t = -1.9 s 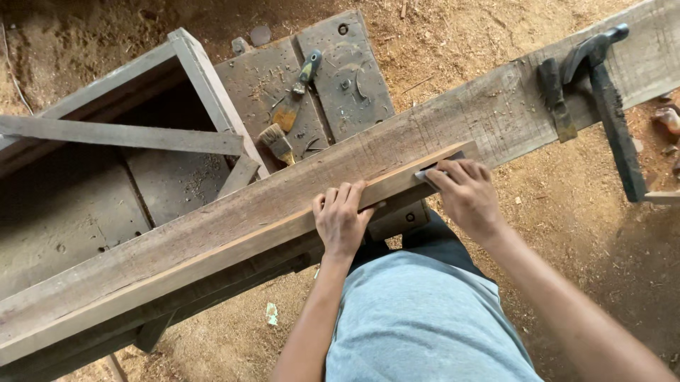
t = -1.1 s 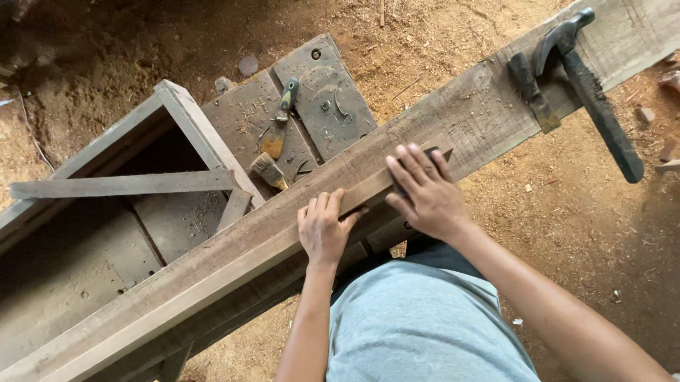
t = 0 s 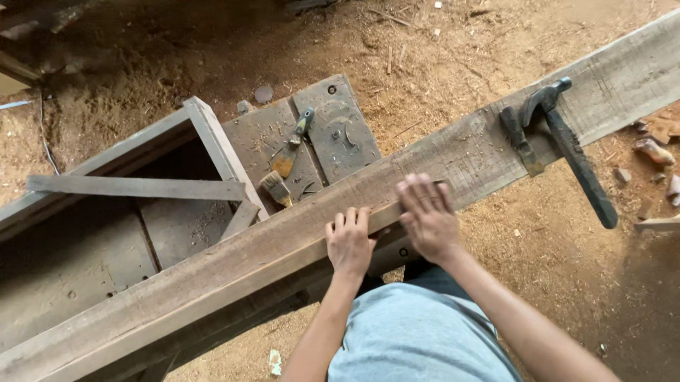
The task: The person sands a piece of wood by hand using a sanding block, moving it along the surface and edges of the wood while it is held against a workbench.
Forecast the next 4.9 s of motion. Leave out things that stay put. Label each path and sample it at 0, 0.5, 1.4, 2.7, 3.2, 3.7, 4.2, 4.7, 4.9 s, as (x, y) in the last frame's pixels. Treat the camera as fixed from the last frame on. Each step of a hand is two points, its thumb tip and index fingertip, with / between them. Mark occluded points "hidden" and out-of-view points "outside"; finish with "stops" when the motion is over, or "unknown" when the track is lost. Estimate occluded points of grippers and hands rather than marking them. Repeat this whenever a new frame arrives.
long narrow wooden board: (223, 289) (236, 287) (231, 288) (251, 278) (239, 282) stops
dark sanding block: (425, 198) (427, 189) (436, 199) (430, 187) (400, 207) (431, 185) (391, 211) (375, 216) (393, 198)
left hand: (374, 237)/(364, 210) (392, 235)/(363, 202) (374, 250)/(358, 210) (379, 245)/(359, 202) (369, 246)/(349, 205) (368, 244)/(349, 203) (356, 249)/(331, 210) stops
right hand: (402, 219)/(400, 188) (408, 210)/(406, 179) (409, 215)/(415, 182) (399, 210)/(409, 173) (388, 227)/(386, 190) (392, 210)/(401, 174) (381, 235)/(379, 191) (365, 235)/(359, 200) (372, 221)/(368, 190)

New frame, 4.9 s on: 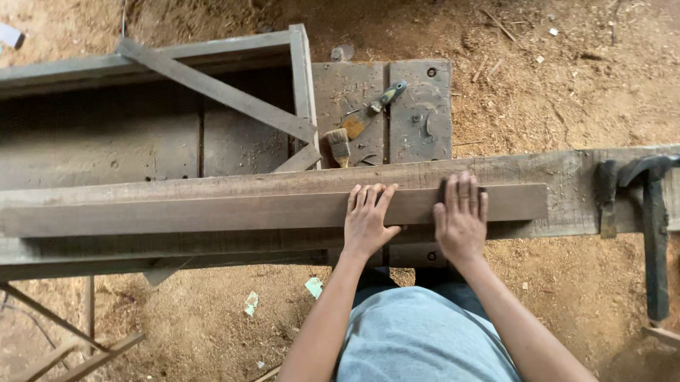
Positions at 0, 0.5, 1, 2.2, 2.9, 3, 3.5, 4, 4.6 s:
long narrow wooden board: (274, 212) (276, 211) (277, 214) (275, 219) (278, 218) (277, 219) (295, 220) (249, 223) (262, 219)
dark sanding block: (460, 196) (434, 197) (415, 209) (401, 213) (397, 213) (401, 216) (405, 215) (375, 219) (382, 209)
left hand: (398, 229)/(393, 184) (392, 228)/(388, 186) (387, 234)/(384, 195) (376, 238)/(375, 200) (376, 239)/(375, 200) (377, 240)/(374, 201) (383, 240)/(383, 193) (355, 230)/(362, 188) (341, 241)/(338, 189)
right hand: (428, 210)/(438, 178) (415, 222)/(416, 188) (404, 232)/(399, 197) (386, 245)/(381, 206) (386, 243)/(384, 205) (386, 245)/(385, 206) (385, 232)/(400, 198) (354, 228)/(373, 199) (353, 224)/(369, 194)

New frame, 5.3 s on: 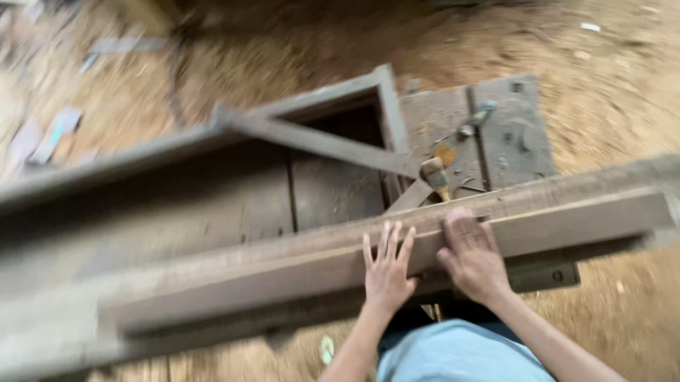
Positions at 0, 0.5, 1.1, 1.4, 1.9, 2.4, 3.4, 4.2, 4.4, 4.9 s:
long narrow wooden board: (382, 260) (367, 277) (407, 268) (398, 273) (394, 254) (379, 251) (327, 283) (320, 285) (316, 285) (307, 281)
dark sanding block: (463, 231) (460, 236) (444, 255) (439, 257) (469, 238) (399, 250) (325, 281) (331, 281) (376, 264) (345, 267)
left hand: (416, 282)/(411, 230) (416, 291)/(419, 239) (408, 292)/(409, 245) (405, 290)/(406, 240) (390, 284)/(368, 239) (367, 277)/(354, 237) (315, 299)/(300, 267) (317, 306)/(308, 268) (317, 307)/(309, 267) (322, 297)/(320, 253)
right hand: (440, 249)/(450, 212) (435, 252)/(455, 218) (424, 267)/(441, 232) (424, 269)/(440, 233) (426, 246)/(448, 215) (370, 255)/(386, 219) (317, 300)/(313, 265) (321, 295)/(334, 255) (339, 280)/(360, 244) (332, 279)/(340, 246)

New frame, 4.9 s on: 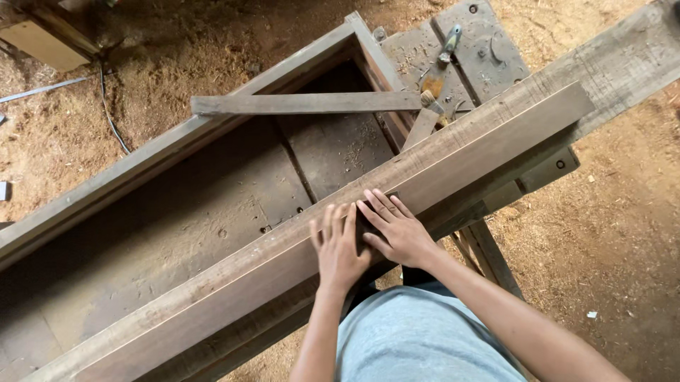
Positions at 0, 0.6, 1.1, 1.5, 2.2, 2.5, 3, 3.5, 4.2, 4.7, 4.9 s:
long narrow wooden board: (345, 239) (369, 221) (364, 223) (356, 230) (353, 228) (361, 224) (368, 224) (398, 205) (389, 215) (403, 205) (400, 204)
dark sanding block: (377, 213) (398, 199) (394, 205) (400, 203) (434, 183) (431, 180) (455, 171) (513, 139) (507, 140) (533, 131) (529, 129)
left hand: (364, 250)/(349, 206) (362, 204)/(362, 199) (364, 204)/(364, 200) (373, 207)/(369, 200) (404, 209)/(392, 182) (403, 203)/(393, 176) (428, 194)/(416, 165) (463, 184)/(453, 149) (449, 197)/(464, 166) (464, 198)/(469, 160) (487, 186)/(489, 146)
right hand: (369, 229)/(366, 195) (406, 224)/(383, 195) (389, 236)/(380, 195) (395, 222)/(396, 182) (422, 200)/(421, 162) (423, 199)/(423, 158) (443, 192)/(447, 150) (479, 162)/(490, 132) (496, 143)/(507, 108) (500, 151)/(515, 123) (503, 142)/(514, 113)

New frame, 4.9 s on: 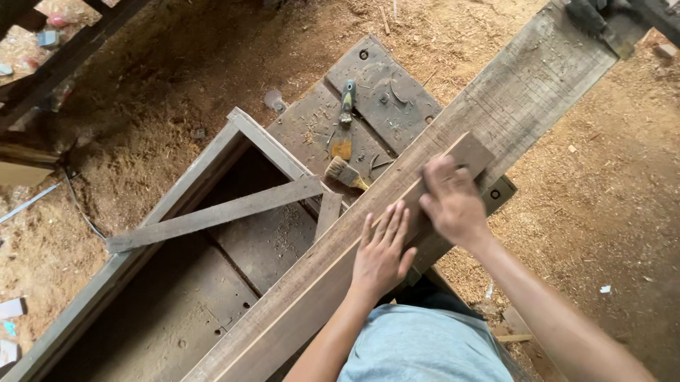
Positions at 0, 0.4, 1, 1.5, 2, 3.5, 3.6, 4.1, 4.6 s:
long narrow wooden board: (324, 297) (322, 296) (318, 300) (321, 298) (317, 298) (289, 331) (289, 327) (276, 334) (291, 318)
dark sanding block: (444, 178) (460, 169) (437, 191) (462, 178) (457, 189) (383, 260) (384, 263) (387, 255) (370, 262)
left hand: (413, 250)/(403, 210) (417, 237)/(414, 196) (416, 239)/(413, 195) (414, 239)/(412, 194) (413, 240)/(410, 197) (350, 297)/(336, 268) (343, 298)/(328, 269) (334, 294)/(322, 269) (318, 303)/(308, 282)
right hand: (420, 198)/(425, 163) (433, 194)/(446, 154) (424, 209)/(435, 166) (436, 201)/(451, 159) (426, 214)/(443, 172) (376, 277)/(367, 246) (381, 279)/(369, 250) (390, 269)/(369, 249) (375, 281)/(354, 261)

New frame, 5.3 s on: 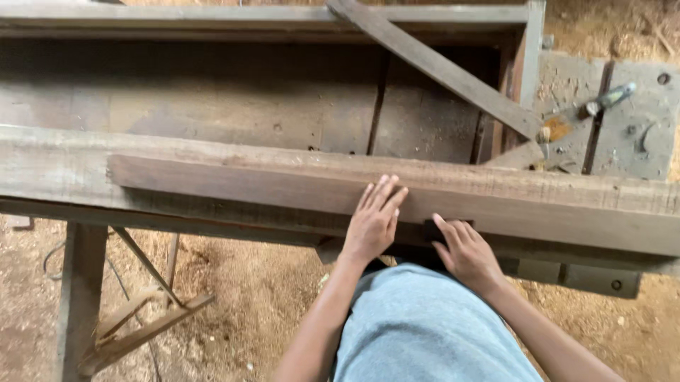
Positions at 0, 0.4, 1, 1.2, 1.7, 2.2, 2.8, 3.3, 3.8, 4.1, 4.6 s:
long narrow wooden board: (404, 205) (392, 202) (372, 194) (383, 203) (374, 206) (346, 205) (329, 200) (238, 188) (219, 184) (229, 186) (226, 187)
dark sanding block: (446, 229) (410, 225) (387, 214) (362, 218) (335, 217) (302, 217) (244, 208) (193, 203) (155, 178) (140, 174) (148, 182)
left hand: (396, 211)/(404, 189) (372, 207)/(376, 186) (339, 194)/(323, 167) (340, 196)/(321, 173) (291, 203)/(285, 179) (261, 215)/(260, 186) (222, 191)/(220, 167) (159, 188)/(168, 164) (108, 178)/(120, 161) (94, 176)/(113, 167) (105, 173)/(120, 164)
right hand: (437, 247)/(440, 217) (404, 242)/(407, 210) (376, 233)/(380, 199) (354, 234)/(353, 203) (329, 234)/(329, 202) (290, 231)/(295, 200) (240, 226)/(237, 195) (184, 219)/(177, 204) (142, 211)/(143, 184) (121, 215)/(130, 175) (124, 219)/(140, 177)

